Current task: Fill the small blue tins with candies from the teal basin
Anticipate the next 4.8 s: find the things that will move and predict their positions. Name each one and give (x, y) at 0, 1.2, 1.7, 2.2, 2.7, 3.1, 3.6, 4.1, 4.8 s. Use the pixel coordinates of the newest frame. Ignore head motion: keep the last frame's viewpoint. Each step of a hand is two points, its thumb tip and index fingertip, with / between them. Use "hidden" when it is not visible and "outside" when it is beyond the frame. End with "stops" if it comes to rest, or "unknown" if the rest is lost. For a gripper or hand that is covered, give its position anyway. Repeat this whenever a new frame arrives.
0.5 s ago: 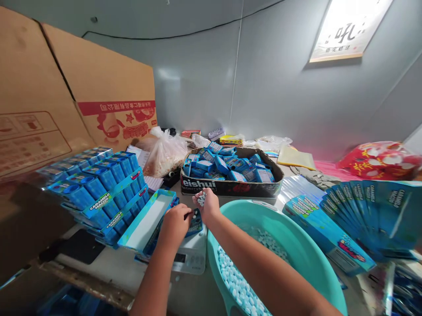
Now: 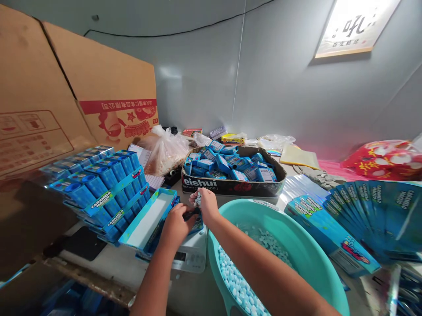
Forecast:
teal plastic basin: (276, 263) (276, 263) (276, 263) (276, 263) (276, 263) (276, 263) (276, 263) (297, 277) (306, 284)
handful of pale blue candies: (197, 198) (221, 200) hidden hidden hidden hidden hidden hidden hidden
left hand: (194, 213)/(195, 211) (175, 280)/(172, 273) (178, 279)/(179, 273) (190, 261)/(193, 257) (151, 240)/(147, 234) (213, 269)/(218, 272) unknown
right hand: (197, 188)/(199, 193) (217, 190)/(221, 194) (268, 266)/(267, 265) (266, 253)/(268, 260) (269, 246)/(268, 249) (268, 247)/(267, 251) (267, 249)/(268, 256) (295, 254)/(297, 255) (300, 252)/(301, 253)

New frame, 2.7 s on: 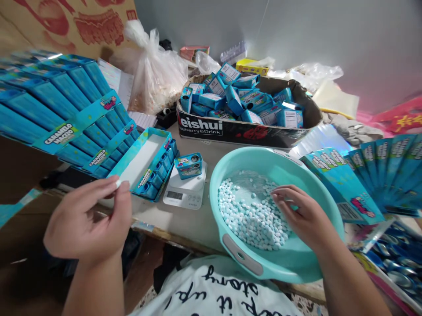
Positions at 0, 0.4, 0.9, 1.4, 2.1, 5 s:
teal plastic basin: (274, 213) (274, 213) (274, 213) (291, 222) (298, 227) (269, 203)
left hand: (133, 188)/(125, 182) (207, 209)/(212, 211) unknown
right hand: (273, 197)/(269, 198) (271, 198)/(267, 200) (270, 200)/(267, 204) (296, 204)/(295, 203) (303, 203)/(300, 203) unknown

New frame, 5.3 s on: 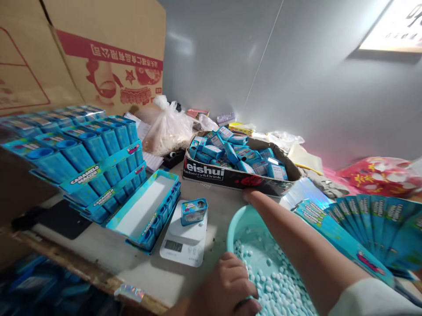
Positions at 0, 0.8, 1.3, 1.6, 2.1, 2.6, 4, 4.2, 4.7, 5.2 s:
small blue tin: (194, 212) (194, 212) (194, 212) (194, 212) (210, 208) (254, 225) (199, 213) (199, 213) (199, 213) (223, 211)
teal plastic basin: (284, 266) (311, 298) stops
left hand: (260, 314)/(253, 296) (204, 232)/(208, 227) (210, 231)/(219, 226) (258, 244)/(262, 222) (201, 211)/(202, 201) (236, 228)/(258, 228) (140, 227)/(109, 223) (130, 222)/(105, 213) (171, 219)/(168, 207) (218, 214)/(216, 193)

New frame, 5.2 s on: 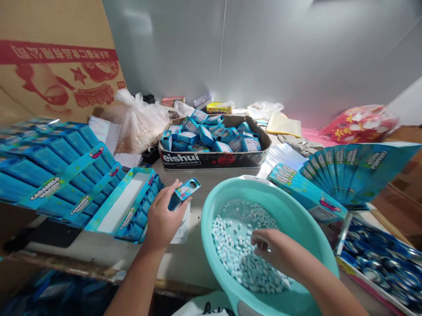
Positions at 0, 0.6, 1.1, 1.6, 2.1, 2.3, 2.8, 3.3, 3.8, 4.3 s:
small blue tin: (184, 193) (220, 200) (221, 201) (181, 197) (163, 200) (153, 201) (153, 201) (153, 201) (201, 196) (201, 199)
left hand: (186, 197)/(177, 178) (214, 206)/(228, 205) (207, 202)/(232, 183) (177, 200)/(161, 181) (150, 205)/(149, 190) (155, 212)/(167, 210) (230, 253)/(222, 253) (174, 209)/(186, 196) (194, 201)/(209, 185) (198, 202)/(206, 187)
right hand: (259, 251)/(256, 250) (257, 245)/(256, 245) (258, 242)/(259, 245) (256, 240)/(259, 246) (258, 246)/(264, 253) (264, 262)/(263, 257) (269, 272)/(265, 269) (267, 271)/(262, 268) (264, 264)/(256, 256) (263, 261)/(257, 253)

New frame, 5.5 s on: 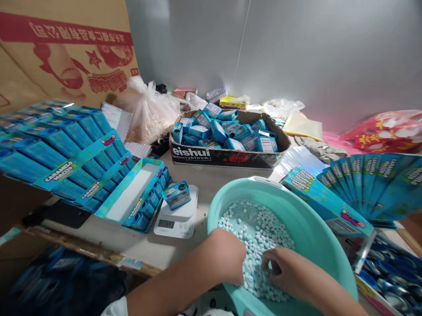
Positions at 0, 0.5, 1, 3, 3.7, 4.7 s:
small blue tin: (177, 195) (177, 195) (178, 191) (145, 157) stops
left hand: (241, 281)/(232, 266) (220, 228)/(230, 217) (188, 192)/(183, 183) (171, 190)/(180, 185) (169, 155)/(175, 148) (187, 129)/(178, 122)
right hand: (276, 281)/(265, 274) (263, 247)/(263, 250) (264, 238)/(268, 246) (269, 247)/(264, 248) (269, 249)/(264, 248) (270, 256)/(254, 238)

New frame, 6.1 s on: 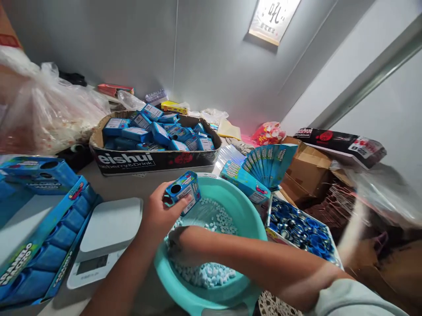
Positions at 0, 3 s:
small blue tin: (182, 192) (111, 231)
teal plastic basin: (211, 244) outside
right hand: (172, 253)/(175, 248) outside/(349, 306)

